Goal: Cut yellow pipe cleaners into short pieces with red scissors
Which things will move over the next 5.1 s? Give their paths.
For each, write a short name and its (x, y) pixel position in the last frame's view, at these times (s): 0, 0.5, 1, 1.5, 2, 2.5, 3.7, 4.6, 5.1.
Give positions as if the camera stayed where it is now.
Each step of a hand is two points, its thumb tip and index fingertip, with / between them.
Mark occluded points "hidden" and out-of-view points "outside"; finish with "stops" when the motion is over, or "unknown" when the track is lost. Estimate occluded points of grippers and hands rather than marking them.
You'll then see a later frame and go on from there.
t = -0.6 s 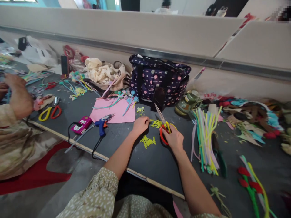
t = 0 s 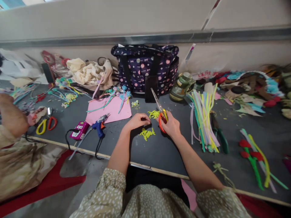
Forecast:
red and yellow handled scissors: (161, 111) (162, 112) (158, 115) (152, 119) stops
left hand: (150, 123)/(150, 123) (153, 130)/(154, 130) (141, 109)/(140, 107) (133, 106)/(133, 107) stops
right hand: (157, 119)/(163, 115) (159, 117)/(163, 116) (157, 120)/(161, 118) (154, 126)/(156, 121) (153, 126)/(157, 121) (153, 126)/(157, 119) (153, 126)/(157, 122) stops

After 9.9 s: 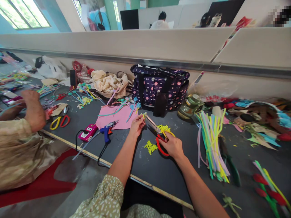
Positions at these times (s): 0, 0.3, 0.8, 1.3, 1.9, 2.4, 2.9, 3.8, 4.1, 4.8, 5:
right hand: (159, 139)/(164, 139) (159, 137)/(164, 137) (158, 139)/(163, 139) (158, 139)/(163, 139) (158, 140)/(162, 137) (158, 139)/(161, 135) (158, 139)/(161, 136) (158, 139)/(161, 137) (158, 138)/(163, 134) stops

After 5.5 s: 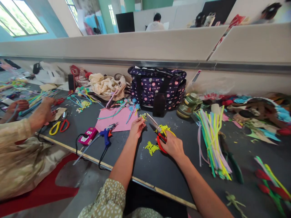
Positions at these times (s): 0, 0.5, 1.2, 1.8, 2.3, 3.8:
red and yellow handled scissors: (160, 131) (163, 130) (164, 130) (167, 128) (170, 129) (164, 131)
short yellow pipe cleaner piece: (144, 118) (145, 118) (150, 119) hidden hidden hidden
left hand: (145, 120)/(142, 118) (146, 120)/(144, 118) (151, 124)/(152, 118) (144, 120)/(143, 118) (156, 137)/(157, 137) (149, 122)/(148, 119)
right hand: (158, 138)/(164, 136) (163, 136)/(168, 134) (164, 136)/(168, 131) (165, 134)/(168, 133) (168, 132)/(171, 136) (163, 137)/(166, 138)

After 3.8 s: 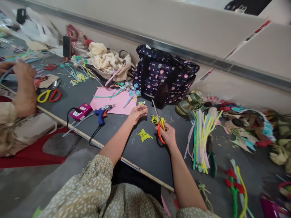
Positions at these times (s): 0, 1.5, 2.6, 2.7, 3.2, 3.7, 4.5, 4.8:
red and yellow handled scissors: (160, 122) (155, 122) stops
left hand: (147, 110)/(146, 107) (142, 106)/(141, 104) stops
right hand: (157, 127)/(159, 128) (154, 129)/(159, 130) stops

